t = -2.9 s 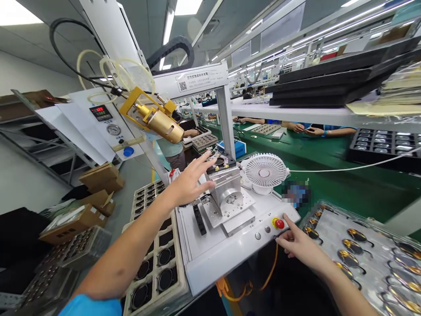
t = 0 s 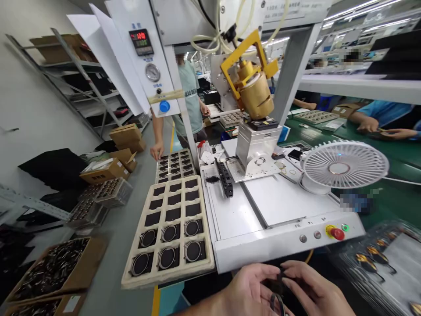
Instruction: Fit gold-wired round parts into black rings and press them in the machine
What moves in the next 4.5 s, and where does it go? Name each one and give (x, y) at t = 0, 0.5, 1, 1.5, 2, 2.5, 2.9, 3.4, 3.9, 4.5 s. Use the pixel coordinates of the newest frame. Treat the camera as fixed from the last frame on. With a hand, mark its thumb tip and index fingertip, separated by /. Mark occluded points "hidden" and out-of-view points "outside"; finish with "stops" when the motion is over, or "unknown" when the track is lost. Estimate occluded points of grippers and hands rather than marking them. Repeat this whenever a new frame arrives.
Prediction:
black watch ring: (277, 305) (272, 301) (267, 291) (264, 308) outside outside (274, 286) (278, 298) (278, 299) (271, 280)
round display with gold flex wire: (279, 283) (283, 284) (284, 272) (280, 261) (312, 270) (310, 278) (302, 298) (299, 307) (300, 310) (288, 288)
left hand: outside/(277, 274) (270, 313)/(272, 270) (266, 300)/(272, 264) outside/(255, 253) outside/(290, 279) outside/(290, 287) (276, 315)/(267, 267) outside/(270, 276) outside/(268, 276) (273, 298)/(262, 262)
right hand: (285, 277)/(284, 283) (289, 275)/(286, 285) (290, 273)/(291, 281) (298, 222)/(308, 230) (305, 268)/(290, 268) (300, 278)/(294, 278) (288, 297)/(293, 299) (282, 308)/(292, 295) (275, 300)/(288, 289) (270, 284)/(278, 289)

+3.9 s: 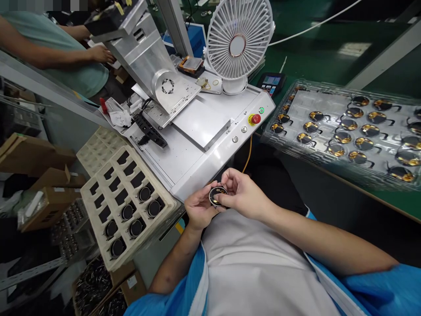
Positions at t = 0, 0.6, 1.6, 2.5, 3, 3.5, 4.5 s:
black watch ring: (218, 197) (215, 188) (212, 183) hidden hidden hidden hidden
black watch ring: (109, 11) (109, 11) (109, 11) (109, 11) (109, 11) (109, 11) (269, 126)
black watch ring: (145, 193) (145, 193) (145, 193) (145, 193) (145, 193) (140, 196) (154, 32)
round display with gold flex wire: (218, 197) (216, 188) (212, 183) hidden hidden hidden hidden
left hand: (225, 209)/(208, 188) (220, 196)/(208, 181) (219, 191)/(199, 170) (232, 201)/(231, 192) (163, 213)/(145, 193) (140, 203)/(147, 205) (176, 63)/(151, 25)
right hand: (213, 200)/(224, 185) (207, 193)/(222, 189) (208, 186)/(220, 185) unknown

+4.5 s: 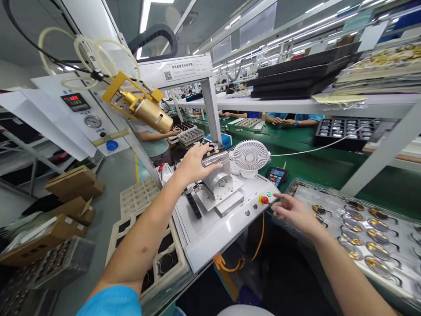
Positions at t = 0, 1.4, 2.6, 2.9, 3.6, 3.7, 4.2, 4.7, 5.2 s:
black watch ring: (279, 209) (247, 271) (245, 279) (239, 281) (256, 295) (255, 295) (247, 285) (233, 269) (234, 271)
round display with gold flex wire: hidden (313, 211) (247, 248) (239, 243) (249, 242) (249, 242) (248, 244) (237, 257) (236, 262)
left hand: (221, 166)/(214, 150) (250, 277)/(246, 257) (246, 290)/(245, 253) (242, 295)/(235, 245) (263, 315)/(253, 260) outside/(251, 260) (250, 303)/(250, 265) (236, 285)/(228, 256) (238, 291)/(226, 258)
right hand: (269, 206)/(269, 194) (304, 213)/(301, 208) (253, 254)/(254, 260) (241, 194)/(246, 195) (245, 247)/(245, 251) (246, 247)/(245, 252) (244, 250)/(248, 253) (232, 268)/(243, 266) (232, 274)/(239, 261)

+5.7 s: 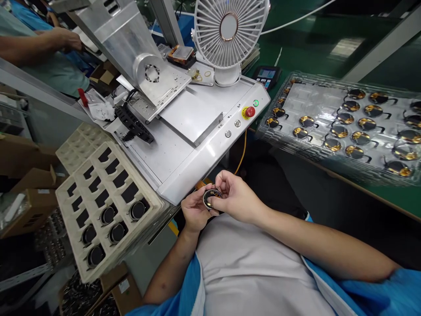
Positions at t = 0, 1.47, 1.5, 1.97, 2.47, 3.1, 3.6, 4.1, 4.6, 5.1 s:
black watch ring: (211, 198) (206, 200) (205, 199) (204, 195) (212, 193) outside hidden hidden hidden hidden
black watch ring: outside outside outside outside outside outside outside outside outside (267, 4)
black watch ring: (108, 214) (108, 214) (108, 214) (108, 214) (108, 214) (108, 214) (108, 214) (95, 215) outside outside
round display with gold flex wire: (212, 198) (206, 200) (205, 199) (204, 195) (212, 193) outside hidden hidden hidden hidden
left hand: (218, 211)/(202, 189) (220, 204)/(196, 181) (219, 203)/(195, 180) (218, 200)/(195, 179) (220, 201)/(200, 180) (221, 202)/(222, 196) (133, 218)/(112, 207) (103, 224)/(113, 219) (30, 133)/(43, 134) outside
right hand: (209, 201)/(217, 187) (209, 135)/(225, 140) (207, 146)/(224, 149) (207, 195)/(219, 195) (208, 197)/(217, 189) outside (275, 46)/(240, 71) (231, 39)/(235, 31) outside (250, 48)/(256, 28)

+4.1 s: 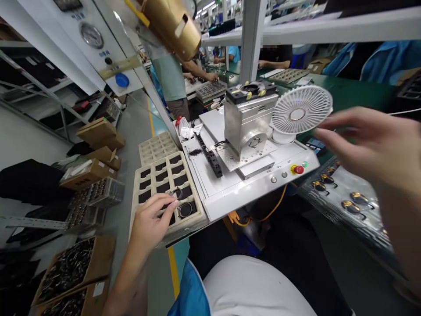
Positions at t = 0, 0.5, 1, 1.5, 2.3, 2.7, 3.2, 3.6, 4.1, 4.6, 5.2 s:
black watch ring: (251, 88) (247, 85) (334, 130) (326, 170) (298, 180) (299, 182) (273, 231) (267, 231) (265, 234) (264, 232) (260, 229)
black watch ring: (174, 195) (208, 133) (256, 84) (258, 78) (267, 78) (267, 78) (267, 78) (267, 78) (267, 78) (267, 78) hidden
round display with gold flex wire: (327, 179) (327, 179) (327, 179) (327, 179) (327, 179) (327, 179) (327, 179) (327, 179) (323, 178) (326, 186) (267, 208)
left hand: (175, 203)/(178, 203) (203, 144)/(204, 146) (262, 97)/(252, 95) (255, 78)/(248, 86) (260, 113)/(252, 81) (244, 238)/(252, 214) (272, 243)/(267, 221) (269, 241)/(265, 221) (269, 245)/(264, 225) (268, 244)/(263, 223) (262, 239)/(259, 208)
right hand: (313, 131)/(314, 126) (245, 92)/(243, 82) (323, 137)/(327, 124) (324, 168)/(324, 164) (285, 186)/(296, 164) (290, 191)/(293, 173) (275, 255)/(274, 220) (331, 179)/(329, 173) (327, 179)/(325, 176) (327, 183)/(319, 179) (278, 185)/(283, 189)

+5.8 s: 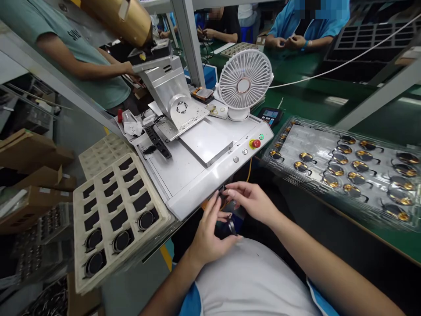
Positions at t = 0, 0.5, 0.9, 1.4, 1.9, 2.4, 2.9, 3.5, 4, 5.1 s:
black watch ring: (232, 228) (238, 230) (233, 223) (222, 216) (221, 219) (221, 219) (220, 218) (212, 207) (215, 215) (214, 209)
round display with gold flex wire: (223, 190) (235, 192) (237, 194) (227, 216) (224, 218) (225, 218) (222, 218) (213, 208) (215, 217) (211, 210)
left hand: (239, 238)/(221, 197) (244, 246)/(236, 204) (237, 236)/(237, 207) (225, 231)/(215, 205) (226, 234)/(212, 209) (227, 237)/(212, 208) (225, 234)/(211, 210) (214, 218)/(205, 200) (224, 224)/(209, 200) (222, 219)/(205, 195)
right hand: (226, 190)/(225, 190) (231, 195)/(233, 195) (233, 199)/(236, 199) (221, 220)/(232, 214) (222, 222)/(228, 209) (221, 220)/(227, 208) (214, 222)/(225, 215) (209, 194)/(219, 185) (232, 142)/(238, 146) (212, 211)/(222, 213)

